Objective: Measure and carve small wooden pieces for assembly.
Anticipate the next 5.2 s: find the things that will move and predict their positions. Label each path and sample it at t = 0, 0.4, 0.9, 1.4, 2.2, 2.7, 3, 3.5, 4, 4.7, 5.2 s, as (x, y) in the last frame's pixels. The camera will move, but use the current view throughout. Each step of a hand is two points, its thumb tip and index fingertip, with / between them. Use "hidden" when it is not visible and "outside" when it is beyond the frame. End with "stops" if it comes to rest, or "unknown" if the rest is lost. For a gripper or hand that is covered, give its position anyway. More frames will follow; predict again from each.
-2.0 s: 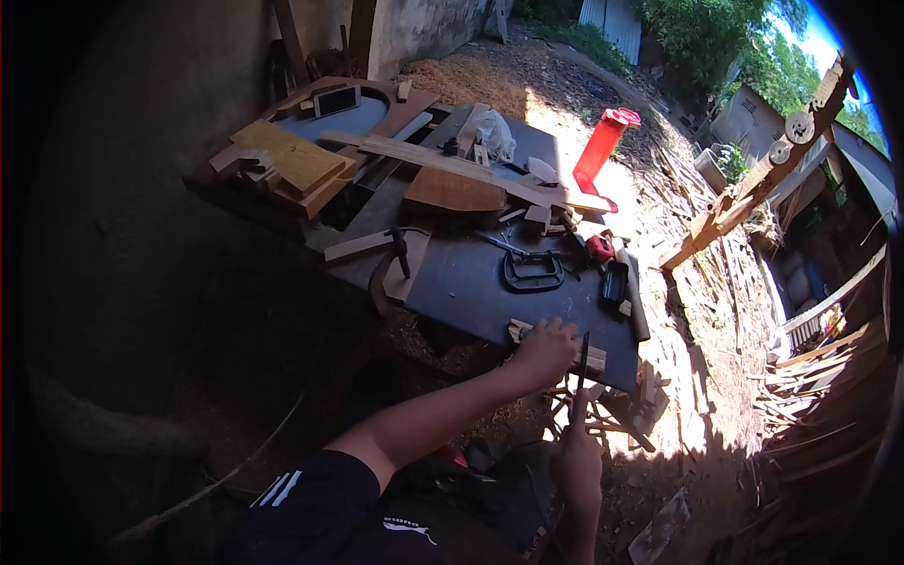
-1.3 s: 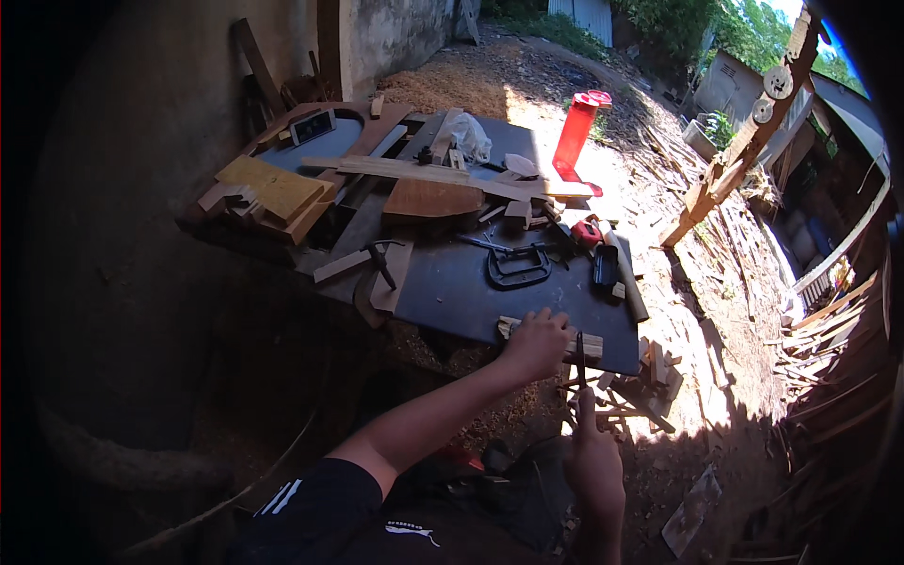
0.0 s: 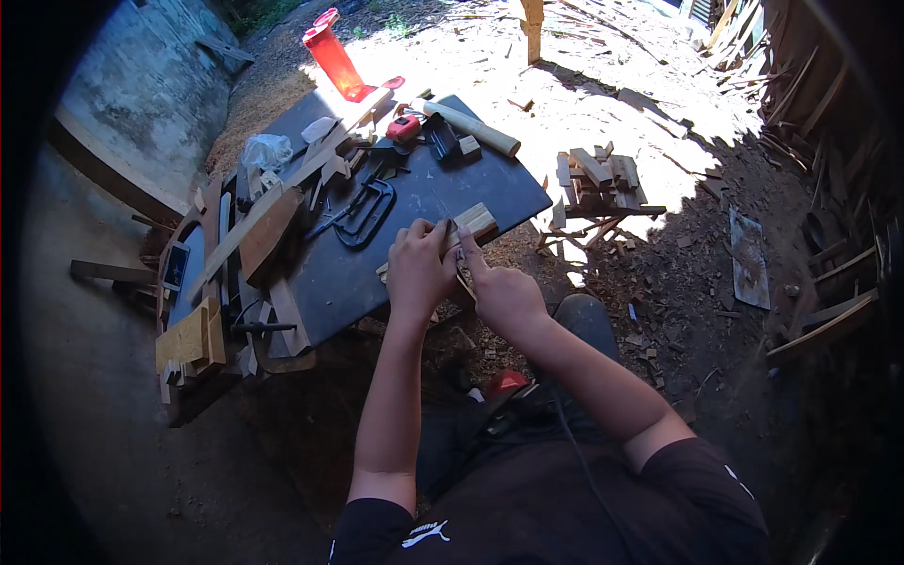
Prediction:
small hand saw with wrapped handle: (460, 243) (464, 231) (464, 228) (473, 229) (506, 250) (495, 234) (487, 249) (504, 243) (503, 248) (463, 224) (458, 244)
left hand: (454, 249)/(443, 222) (455, 247)/(446, 221) (458, 246)/(448, 220) (456, 239)/(448, 217) (468, 230)/(458, 222) (472, 228)/(463, 218) (458, 244)/(452, 231) (468, 239)/(465, 224) (471, 238)/(465, 222) (459, 251)/(449, 231) (451, 254)/(442, 224)
right hand: (487, 290)/(471, 228) (500, 298)/(479, 237) (502, 295)/(479, 234) (509, 295)/(489, 237) (538, 304)/(519, 250) (534, 278)/(507, 232) (524, 301)/(503, 252) (552, 301)/(521, 248) (544, 299)/(511, 248) (498, 283)/(476, 220) (486, 291)/(469, 227)

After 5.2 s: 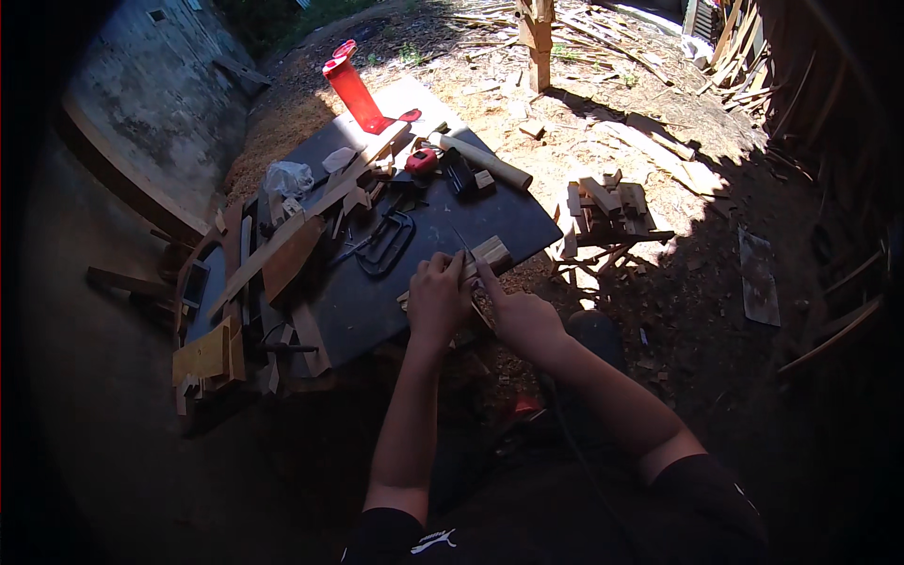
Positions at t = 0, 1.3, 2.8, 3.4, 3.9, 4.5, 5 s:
small hand saw with wrapped handle: (476, 274) (482, 251) (480, 254) (501, 290) (504, 289) (506, 261) (489, 249)
left hand: (469, 283)/(460, 255) (477, 276)/(465, 252) (480, 282)/(464, 258) (471, 278)/(463, 257) (477, 275)/(470, 255) (491, 273)/(479, 250) (485, 276)/(480, 261)
right hand: (502, 318)/(486, 258) (517, 312)/(497, 254) (525, 309)/(493, 255) (527, 352)/(518, 293) (535, 351)/(522, 288) (536, 321)/(519, 264) (529, 309)/(506, 254)

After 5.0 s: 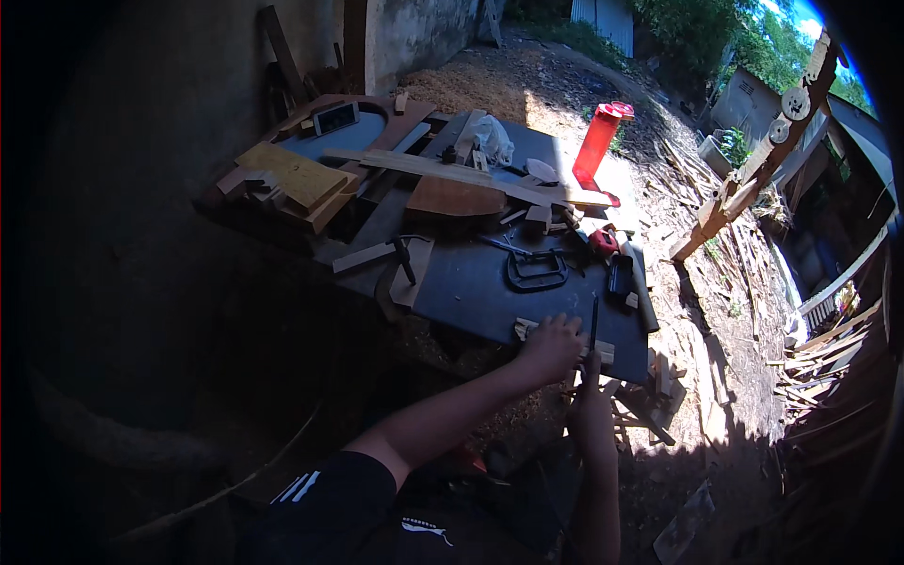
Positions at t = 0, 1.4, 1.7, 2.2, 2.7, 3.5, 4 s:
small hand saw with wrapped handle: (592, 347) (582, 360) (583, 412) (634, 397) (609, 329) stops
left hand: (566, 360)/(573, 347) (567, 357)/(576, 335) (568, 360)/(578, 336) (571, 359)/(575, 341) (498, 368)/(482, 374) (343, 279)/(338, 276) (354, 277)/(342, 263)
right hand: (575, 410)/(598, 361) (557, 427)/(589, 380) (579, 466)/(596, 433) (636, 447)/(649, 412) (610, 342)/(608, 327) (617, 322)/(613, 316) (623, 323)/(619, 317)

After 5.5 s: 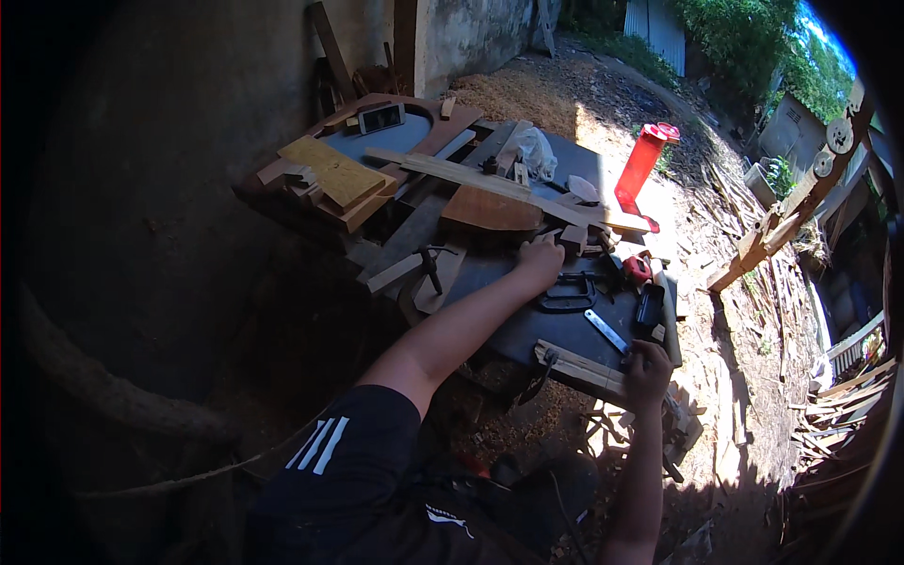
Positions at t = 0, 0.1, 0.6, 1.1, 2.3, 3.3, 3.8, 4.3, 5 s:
small notched wooden block: (610, 236) (610, 236) (610, 236) (610, 236) (619, 230) (498, 358) (507, 328) (522, 309) (525, 308)
left hand: (550, 265)/(554, 255) (553, 262)/(556, 253) (537, 242)/(541, 236) (536, 242)/(535, 242) (607, 242)/(616, 226) (474, 369)/(485, 344) (493, 338)/(497, 326) (519, 310)/(531, 289) (539, 237)/(535, 239)
right hand: (640, 352)/(635, 345) (642, 353)/(638, 346) (631, 350)/(628, 345) (627, 348)/(625, 343) (622, 353)/(620, 350) (634, 352)/(632, 343) stops

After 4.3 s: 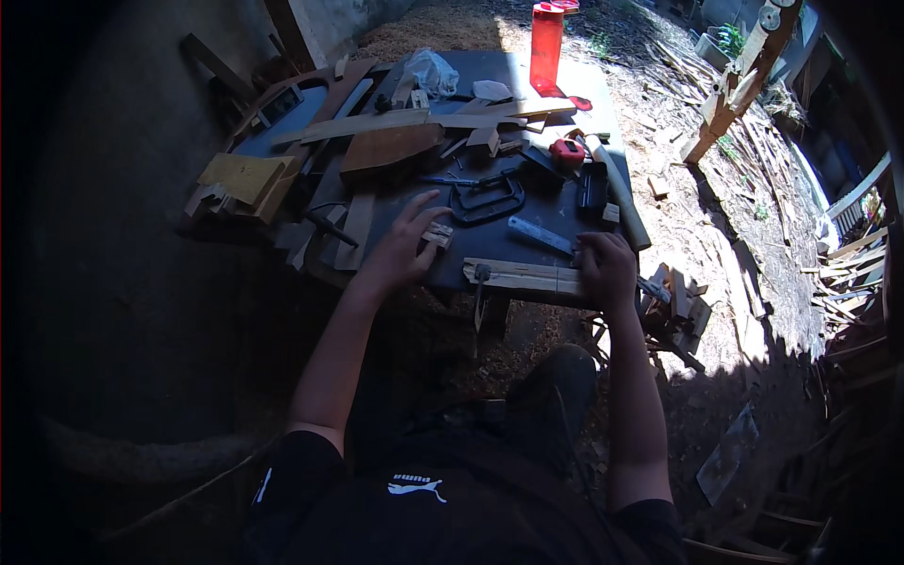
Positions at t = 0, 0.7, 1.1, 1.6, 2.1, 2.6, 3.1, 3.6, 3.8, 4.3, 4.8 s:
thin flat wooden strip: (453, 148) (460, 142) (469, 149) (414, 193) (423, 227) (429, 245) (450, 308) (449, 332) (440, 332) (446, 340) (463, 318)
left hand: (439, 237)/(444, 212) (453, 156)/(452, 159) (457, 173)/(453, 171) (385, 227)/(381, 220) (355, 237)/(354, 231) (369, 257)/(366, 244) (376, 311)/(372, 291) (382, 312)/(384, 292) (378, 313)/(380, 291) (382, 316)/(385, 294) (397, 274)/(411, 256)
right hand: (589, 247)/(583, 240) (587, 248)/(582, 240) (588, 247)/(583, 239) (588, 246)/(582, 239) (591, 248)/(585, 240) (596, 245)/(590, 225) (539, 323)/(516, 300) (519, 364)/(511, 342) (517, 366)/(507, 348) (517, 374)/(512, 353) (521, 383)/(513, 333)

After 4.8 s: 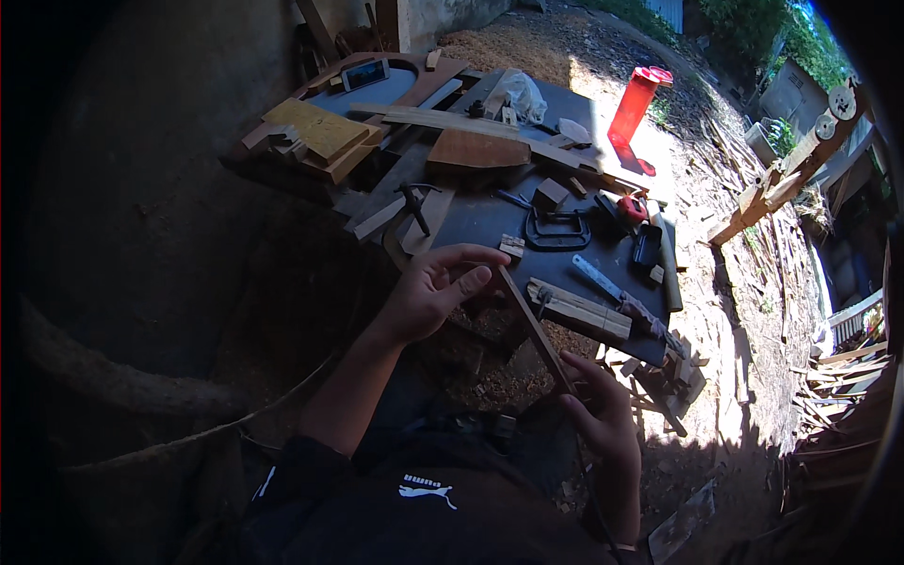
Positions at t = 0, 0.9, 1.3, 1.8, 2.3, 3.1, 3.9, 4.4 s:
thin flat wooden strip: (535, 329) (544, 270) (544, 273) (537, 268) (540, 269) (547, 271) (544, 281) (547, 282)
left hand: (489, 272)/(502, 260) (515, 259)/(486, 199) (511, 264)/(489, 213) (514, 265)/(499, 228) (519, 266)/(504, 233) (520, 264)/(512, 236) (517, 263)/(510, 246) (515, 264)/(508, 252)
right hand: (560, 400)/(564, 354) (577, 308)/(582, 293) (570, 313)/(578, 298) (564, 309)/(572, 295) (565, 309)/(571, 293) (587, 308)/(585, 285) (594, 315)/(593, 296) (595, 315)/(595, 298)

